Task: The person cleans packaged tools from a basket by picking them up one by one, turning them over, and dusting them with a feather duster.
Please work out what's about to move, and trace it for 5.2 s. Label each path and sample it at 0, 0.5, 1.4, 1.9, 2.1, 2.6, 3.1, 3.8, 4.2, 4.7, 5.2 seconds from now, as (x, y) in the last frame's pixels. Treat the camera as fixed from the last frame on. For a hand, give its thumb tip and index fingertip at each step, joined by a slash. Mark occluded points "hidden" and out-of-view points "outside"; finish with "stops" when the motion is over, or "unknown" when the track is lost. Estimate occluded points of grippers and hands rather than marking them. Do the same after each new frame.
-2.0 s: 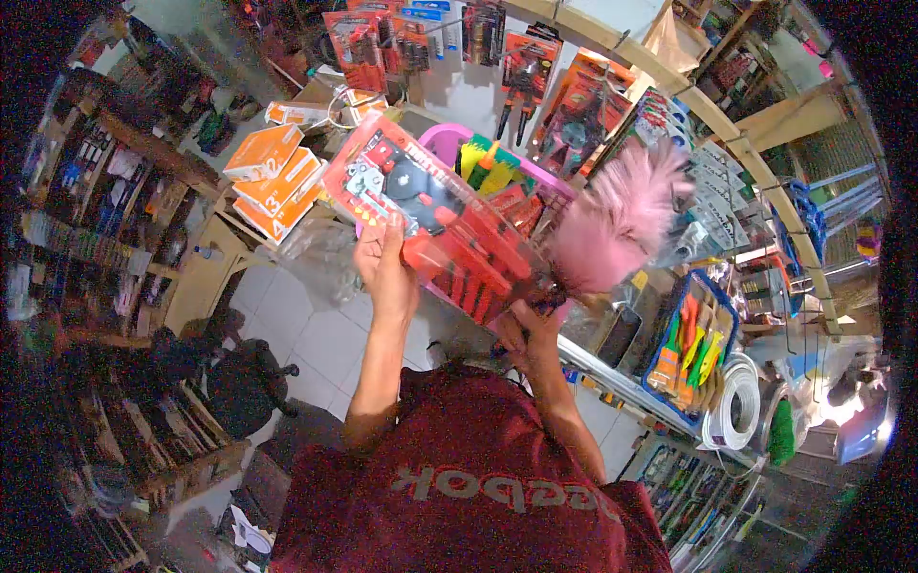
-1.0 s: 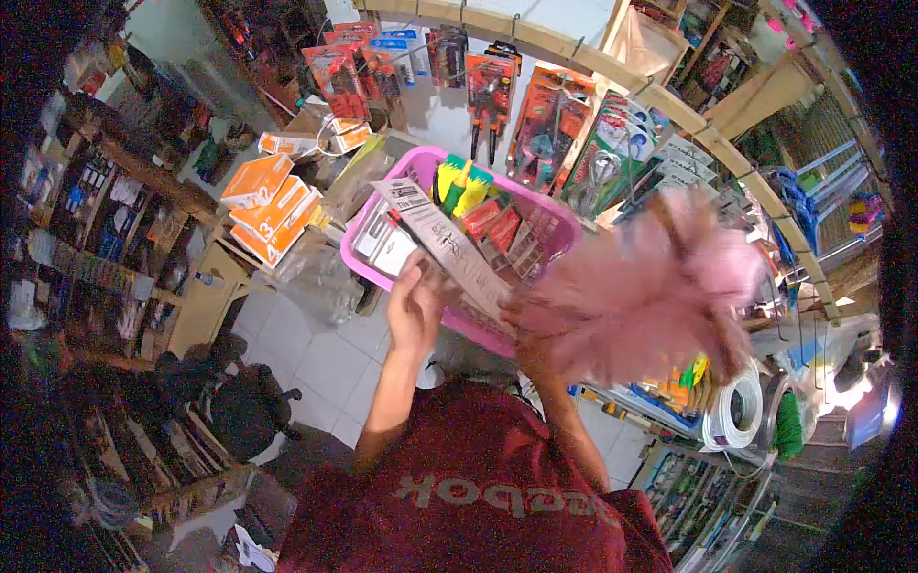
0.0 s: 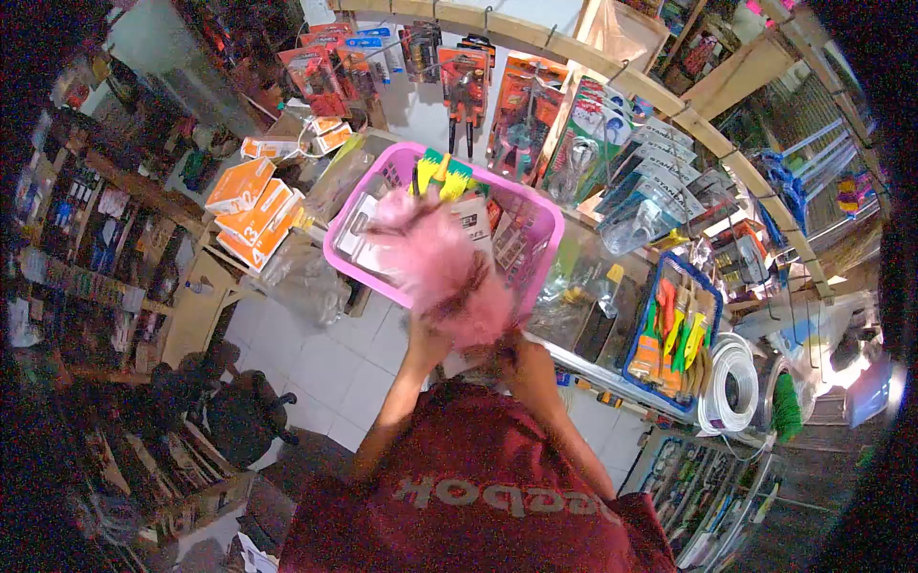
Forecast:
pink feather duster: (449, 272) (528, 242) (519, 262) (521, 253) (458, 288) (453, 288) (465, 306) (515, 266) (474, 297) (496, 281) (529, 284)
Camel tile nippers package: (470, 236) (454, 283) (446, 281) (448, 275) (457, 245) (458, 245) (450, 251) (426, 260) (411, 238) (408, 237) (422, 234)
left hand: (464, 315)/(459, 289) (457, 298)/(451, 277) (451, 291)/(448, 274) (455, 287)/(447, 268) (463, 295)/(455, 274) (462, 294)/(452, 274) (448, 287)/(447, 270) (433, 270)/(430, 252) (425, 254)/(423, 240) (417, 246)/(412, 233) (433, 239)/(411, 225)
right hand: (502, 355)/(508, 345) (529, 334)/(531, 327) (518, 352)/(523, 348) (518, 340)/(525, 338) (519, 344)/(524, 340) (523, 343)/(521, 339) (524, 350)/(526, 347) (518, 353)/(518, 347) (516, 359)/(520, 356) (520, 361)/(523, 357) (536, 374)/(538, 363)

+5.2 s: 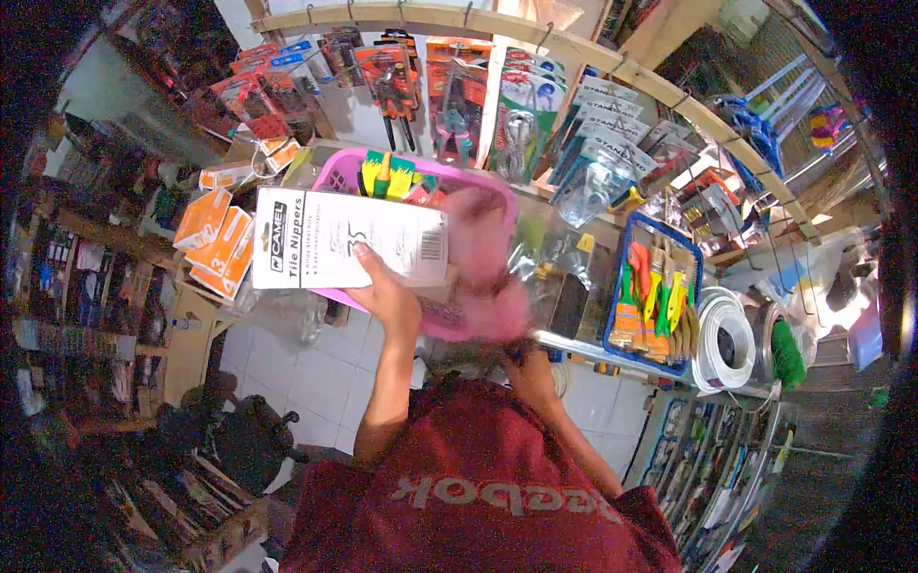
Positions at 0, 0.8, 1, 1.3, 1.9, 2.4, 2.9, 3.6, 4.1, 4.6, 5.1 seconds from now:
pink feather duster: (485, 269) (523, 245) (470, 297) (457, 314) (461, 325) (483, 357) (612, 244) (527, 282) (516, 282) (487, 246) (395, 231)
Camel tile nippers package: (353, 241) (459, 270) (448, 266) (441, 266) (417, 275) (390, 264) (409, 279) (459, 313) (440, 314) (419, 294) (390, 300)
left hand: (362, 245)/(344, 234) (465, 278)/(454, 260) (442, 299)/(431, 268) (425, 310)/(415, 263) (346, 277)/(393, 256) (381, 259)/(383, 241) (402, 296)/(390, 270) (449, 348)/(442, 307) (419, 340)/(423, 302) (381, 329)/(389, 289) (379, 318)/(382, 286)
right hand: (506, 360)/(507, 348) (561, 327)/(561, 311) (560, 337)/(562, 326) (559, 335)/(566, 328) (561, 349)/(571, 338) (576, 373)/(584, 364) (611, 351)/(614, 342) (597, 350)/(600, 340) (596, 340)/(599, 328) (570, 335)/(577, 313) (485, 326)/(490, 309)

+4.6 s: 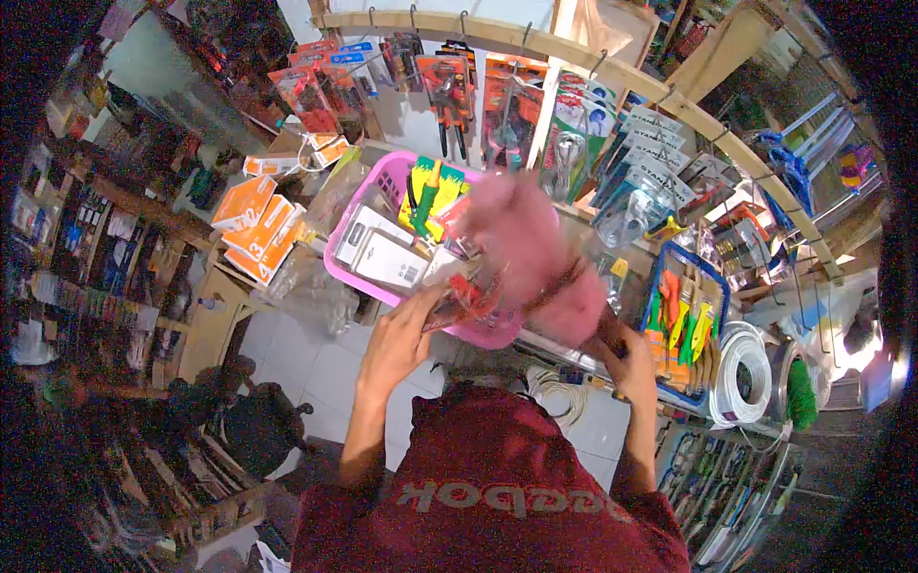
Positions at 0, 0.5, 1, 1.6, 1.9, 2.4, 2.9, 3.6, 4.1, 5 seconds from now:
pink feather duster: (531, 261) (448, 236) (497, 286) (477, 291) (615, 252) (525, 285) (568, 239) (544, 408) (559, 310) (485, 363)
Camel tile nippers package: (465, 298) (435, 302) (400, 283) (445, 279) (469, 278) (469, 307) (465, 307) (534, 311) (513, 396) (427, 262)
left hand: (423, 328)/(436, 290) (422, 318)/(429, 287) (387, 307)/(389, 273) (425, 316)/(434, 284) (423, 310)/(440, 274) (426, 315)/(446, 277) (451, 308)/(453, 290) (521, 321)/(531, 311) (518, 337)/(530, 319) (413, 268)/(433, 256)
right hand: (601, 353)/(609, 333) (526, 335)/(532, 319) (571, 363)/(576, 354) (571, 358)/(579, 345) (621, 355)/(630, 351) (595, 358)/(602, 346) (586, 339)/(598, 319) (626, 391)/(627, 377) (633, 347)/(636, 343) (573, 382)/(566, 362)

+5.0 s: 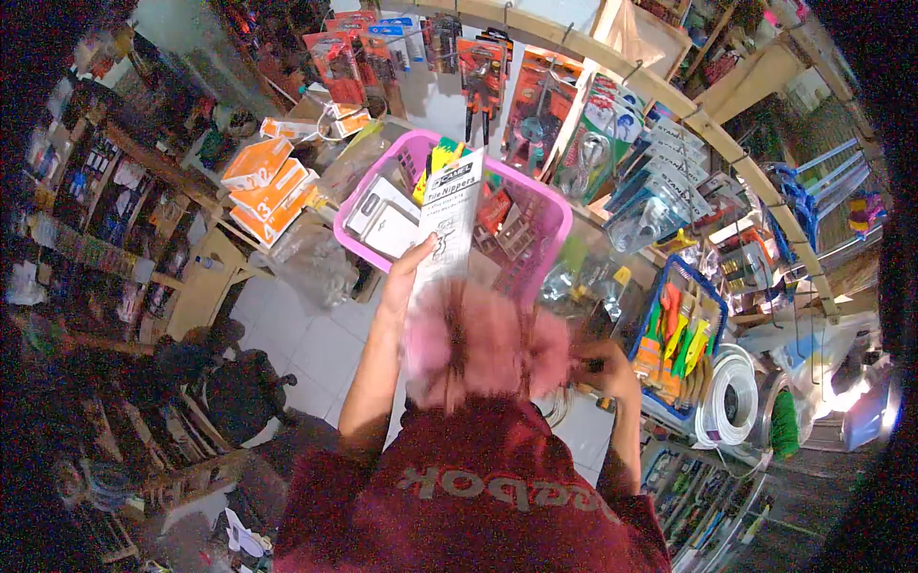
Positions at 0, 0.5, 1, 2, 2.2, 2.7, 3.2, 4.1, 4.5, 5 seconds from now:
pink feather duster: (488, 347) (484, 333) (591, 279) (501, 300) (567, 229) (687, 222) (687, 234) (569, 176) (440, 248) (491, 226)
Camel tile nippers package: (445, 236) (431, 226) (436, 237) (403, 228) (417, 240) (496, 297) (496, 288) (445, 263) (397, 282) (419, 259)
left hand: (431, 240)/(451, 232) (408, 208)/(426, 199) (408, 213)/(438, 205) (388, 224)/(405, 213) (391, 222)/(401, 210) (495, 303)/(489, 265) (373, 258)/(449, 254) (416, 284)/(410, 260) (414, 280)/(404, 259) (421, 260)/(425, 235)
right hand: (573, 376)/(568, 355) (572, 378)/(576, 366) (590, 365)/(607, 354) (557, 348)/(566, 344) (577, 330)/(582, 327) (552, 286)/(569, 279) (558, 274)/(578, 263) (544, 291)/(556, 278) (516, 333)/(518, 326) (541, 321)/(543, 314)

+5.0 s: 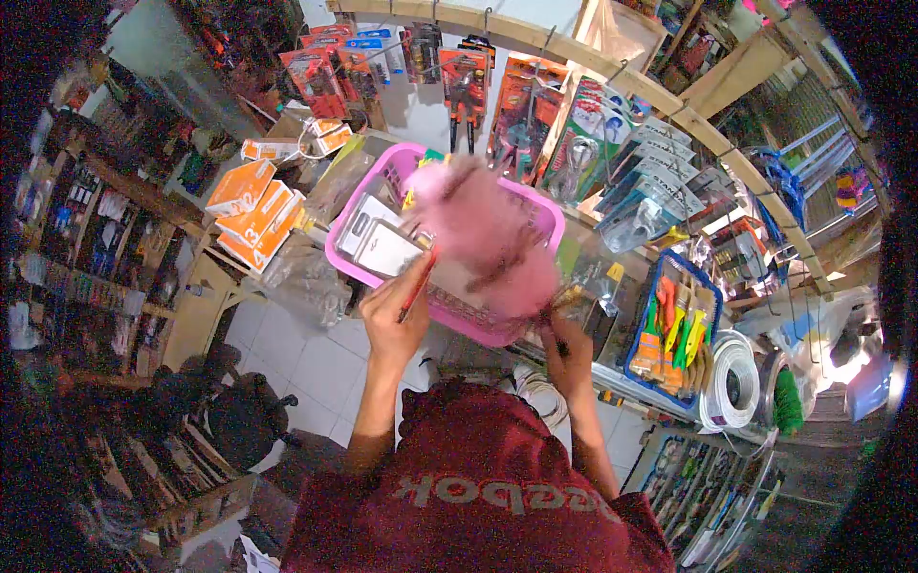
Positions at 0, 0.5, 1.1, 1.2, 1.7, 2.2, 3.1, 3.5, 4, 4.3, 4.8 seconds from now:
pink feather duster: (488, 241) (504, 222) (556, 265) (560, 279) (565, 293) (533, 287) (534, 280) (542, 291) (549, 300) (550, 297) (601, 303)
Camel tile nippers package: (420, 284) (434, 292) (319, 235) (304, 227) (263, 152) (253, 122) (288, 122) (296, 115) (308, 97) stops
left hand: (422, 284)/(425, 259) (416, 303)/(427, 277) (307, 287)/(290, 278) (295, 276)/(278, 269) (253, 178)/(241, 180) (243, 148)/(230, 143) (309, 183)/(307, 146) (320, 178)/(321, 140) (336, 179)/(322, 145) (332, 187)/(320, 168) (443, 230)/(441, 212)
right hand: (545, 332)/(546, 325) (548, 316)/(548, 306) (580, 343)/(579, 333) (586, 354)/(585, 344) (597, 361)/(597, 350) (562, 365)/(563, 354) (540, 361)/(544, 352) (544, 369)/(552, 359) (553, 376)/(554, 368) (557, 369)/(555, 366) (567, 368)/(567, 376)

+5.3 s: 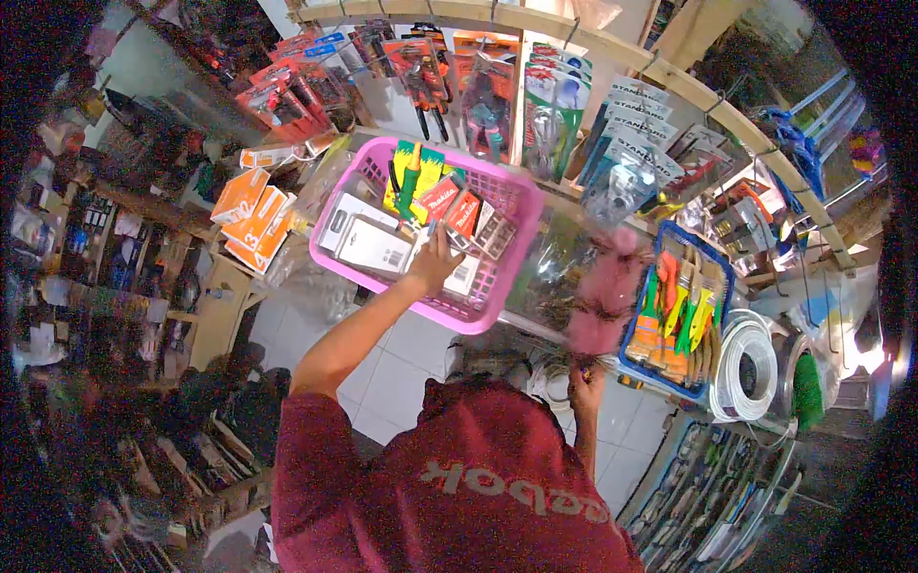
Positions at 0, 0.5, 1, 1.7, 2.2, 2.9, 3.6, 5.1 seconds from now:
pink feather duster: (605, 294) (588, 283) (571, 283) (542, 274) (493, 255) (499, 257) (480, 245) (467, 229)
small red Makita parts pack: (440, 199) (442, 201) (427, 238) (444, 234) (432, 235) (436, 235) (410, 228) (409, 246)
left hand: (439, 276)/(463, 249) (472, 220)/(464, 215) (401, 221)/(405, 218) (416, 219)/(442, 209) (420, 247)/(451, 242) (416, 246)/(460, 238) (372, 234)/(427, 217) (409, 263)/(427, 259)
right hand: (574, 364)/(577, 370) (588, 354)/(591, 365) (573, 353)/(572, 349) (533, 355)/(537, 352) (513, 350)/(524, 336) (511, 355)/(521, 341) (496, 338)/(506, 322) (497, 333)/(505, 321)

